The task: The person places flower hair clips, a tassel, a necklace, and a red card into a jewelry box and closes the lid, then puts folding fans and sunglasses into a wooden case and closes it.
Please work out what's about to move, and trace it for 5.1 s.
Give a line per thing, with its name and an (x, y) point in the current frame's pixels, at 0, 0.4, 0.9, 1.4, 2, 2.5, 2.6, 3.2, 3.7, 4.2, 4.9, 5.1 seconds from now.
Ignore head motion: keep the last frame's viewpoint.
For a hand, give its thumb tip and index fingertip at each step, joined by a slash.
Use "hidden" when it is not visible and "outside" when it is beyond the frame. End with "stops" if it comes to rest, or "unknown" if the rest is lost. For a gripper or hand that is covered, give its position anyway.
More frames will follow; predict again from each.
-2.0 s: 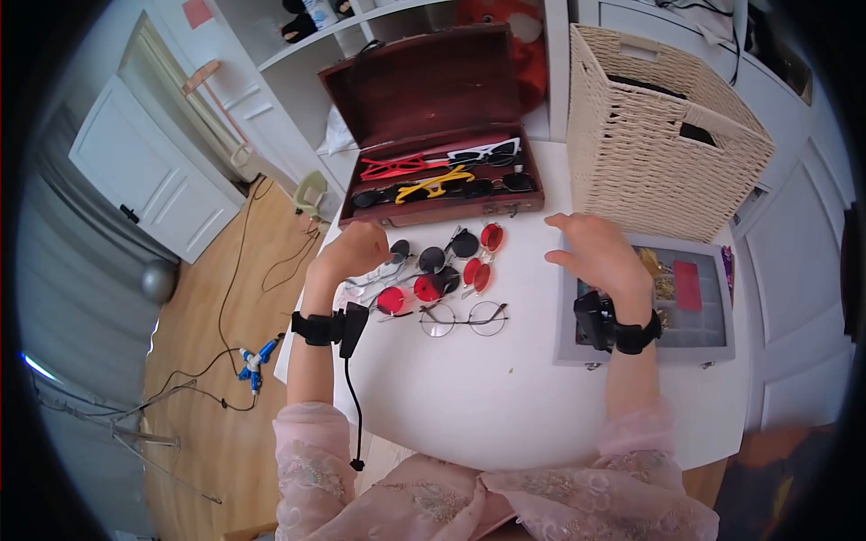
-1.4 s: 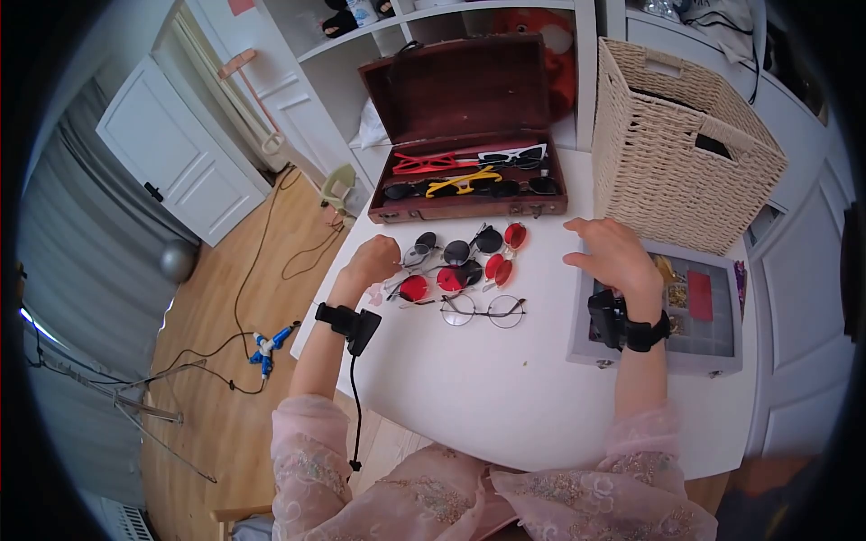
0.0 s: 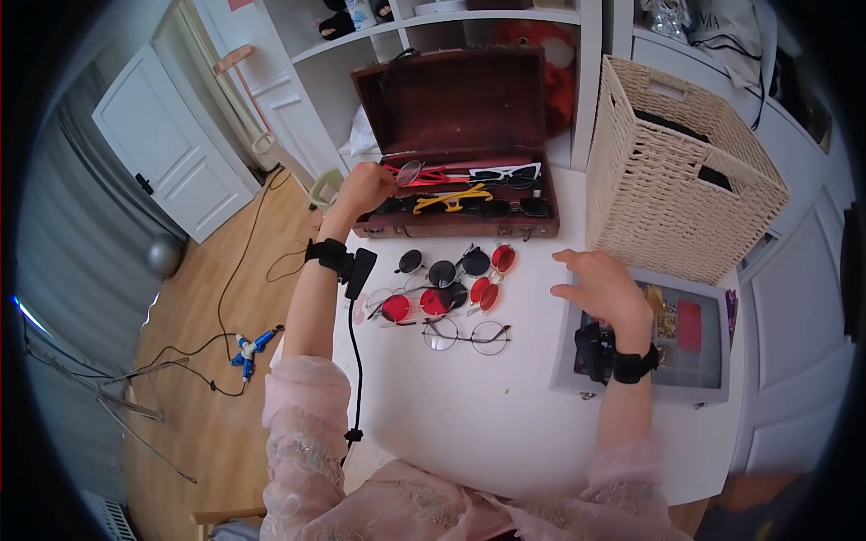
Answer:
pale-tinted thin-frame glasses: (399, 176) (419, 172) (421, 178) (424, 181) (434, 176) (438, 173) (440, 170) (431, 142) (425, 160) (428, 163) (420, 166) (420, 166)
left hand: (391, 187)/(391, 188) (408, 172)/(405, 172) (409, 173)/(413, 167) (421, 183)/(421, 178) (425, 180)/(425, 183) (429, 174)/(424, 178) (428, 172)/(425, 174) (417, 142)/(415, 139) (412, 160)/(411, 163) (414, 166)/(413, 166) (422, 171)/(422, 169) (420, 221)/(421, 219)

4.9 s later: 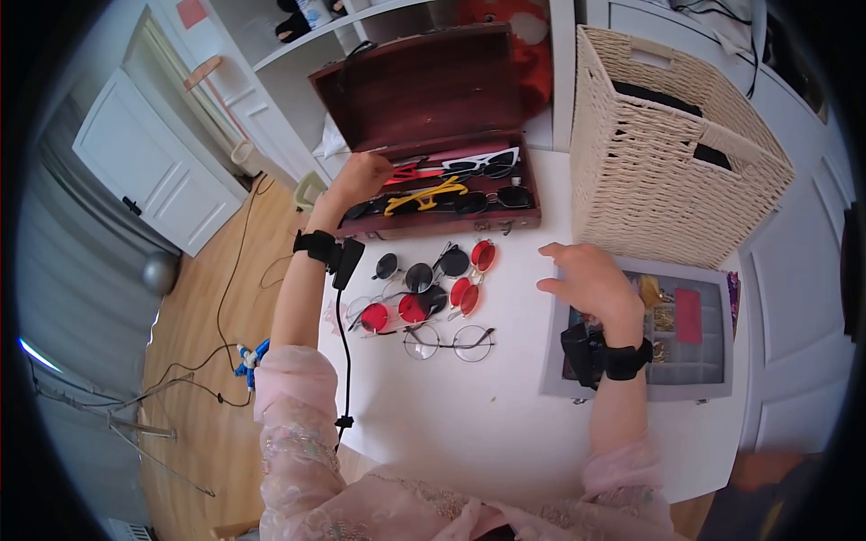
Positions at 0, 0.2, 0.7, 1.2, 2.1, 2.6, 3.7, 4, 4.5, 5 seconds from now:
dark round sunglasses with silver frame: (403, 270) (403, 270) (404, 271) (405, 271) (438, 150) (461, 150) stops
black round sunglasses with dark arms: (442, 280) (442, 280) (442, 280) (442, 280) (442, 280) (442, 280) (442, 280) (442, 280) (443, 275) (448, 249)
left hand: (388, 171)/(389, 168) (389, 225)/(391, 223) (394, 273)/(402, 267) (398, 265)/(398, 266) (429, 155)/(426, 155) (448, 151)/(449, 146) (408, 250)/(408, 247) (419, 267)/(413, 265) (432, 268)/(427, 265) (430, 242)/(430, 239)

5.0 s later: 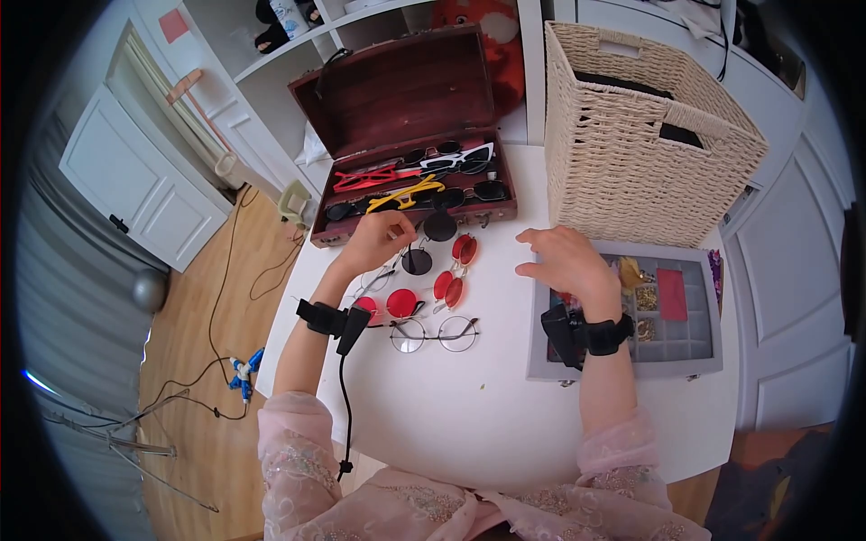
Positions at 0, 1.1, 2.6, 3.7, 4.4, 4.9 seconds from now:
black round sunglasses with dark arms: (428, 243) (392, 155) (390, 182) stops
left hand: (410, 238)/(410, 235) (380, 150)/(379, 148) (384, 173)/(389, 174) (413, 252)/(406, 249) (364, 295)/(348, 290) (366, 286)/(361, 279)

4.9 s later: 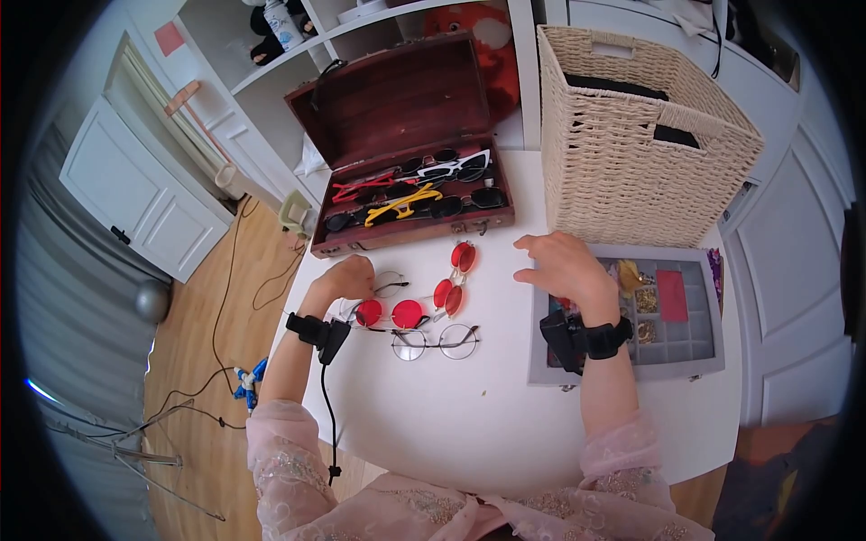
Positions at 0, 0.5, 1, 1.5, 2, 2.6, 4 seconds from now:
clear glasses with thin silver frame: (374, 285) (391, 270) (383, 234) (428, 175) (472, 164) (469, 169) (464, 150)
left hand: (367, 296)/(362, 288) (382, 276)/(380, 275) (373, 245)/(373, 240) (417, 178)/(415, 175) (458, 163)/(463, 159) (455, 176)/(457, 170) (450, 156)/(452, 153)

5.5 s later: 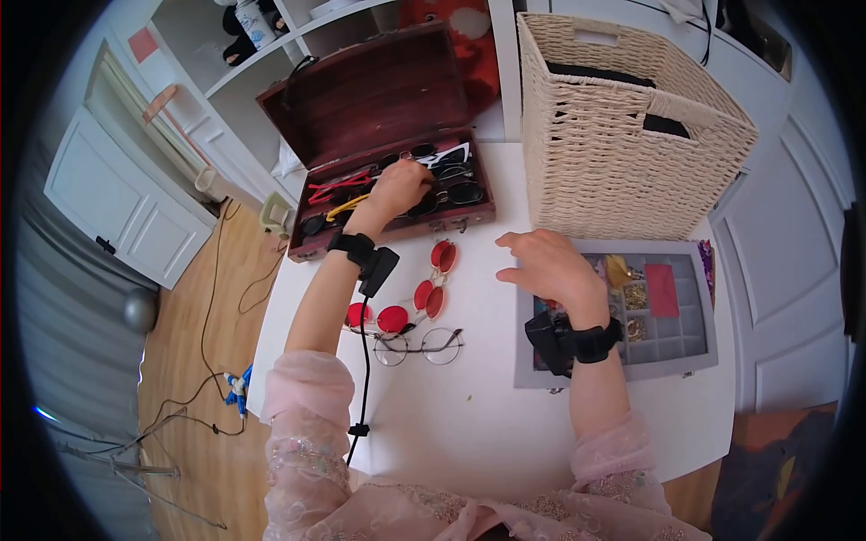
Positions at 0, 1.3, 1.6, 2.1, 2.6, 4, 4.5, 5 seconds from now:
round red-lens sunglasses: (375, 318) (375, 308) (371, 306) (367, 302) (364, 291) stops
left hand: (423, 186)/(427, 179) (365, 317)/(369, 314) (359, 311)/(365, 307) (356, 321)/(360, 310) (356, 309)/(355, 302) (358, 247)/(353, 222) (366, 314)/(367, 301) (361, 314)/(360, 305)

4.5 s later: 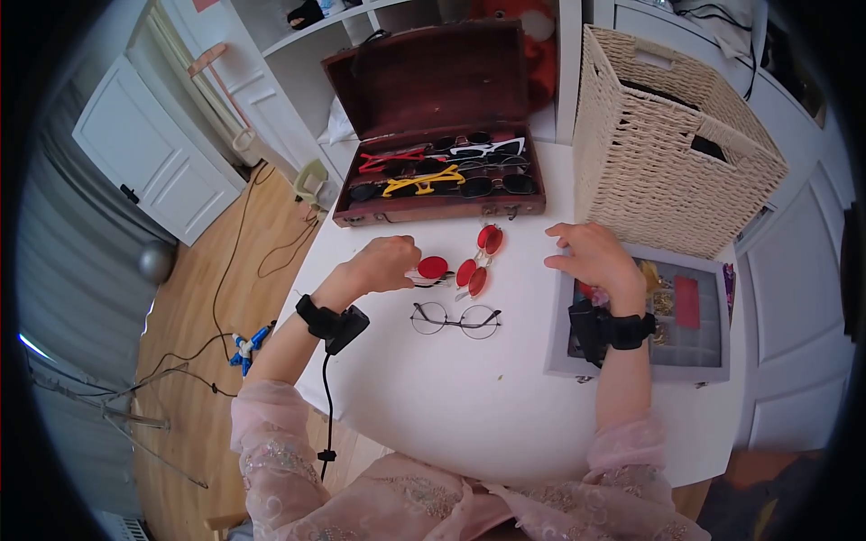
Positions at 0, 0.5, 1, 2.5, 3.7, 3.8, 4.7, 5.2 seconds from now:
round red-lens sunglasses: (415, 266) (411, 266) (413, 239) (472, 149) (456, 104) (456, 101) (539, 187) (556, 210)
left hand: (409, 284)/(412, 270) (401, 284)/(402, 275) (404, 259)/(403, 248) (468, 162)/(464, 150) (449, 113)/(445, 108) (449, 114)/(444, 107) (525, 196)/(516, 197) (552, 228)/(543, 222)

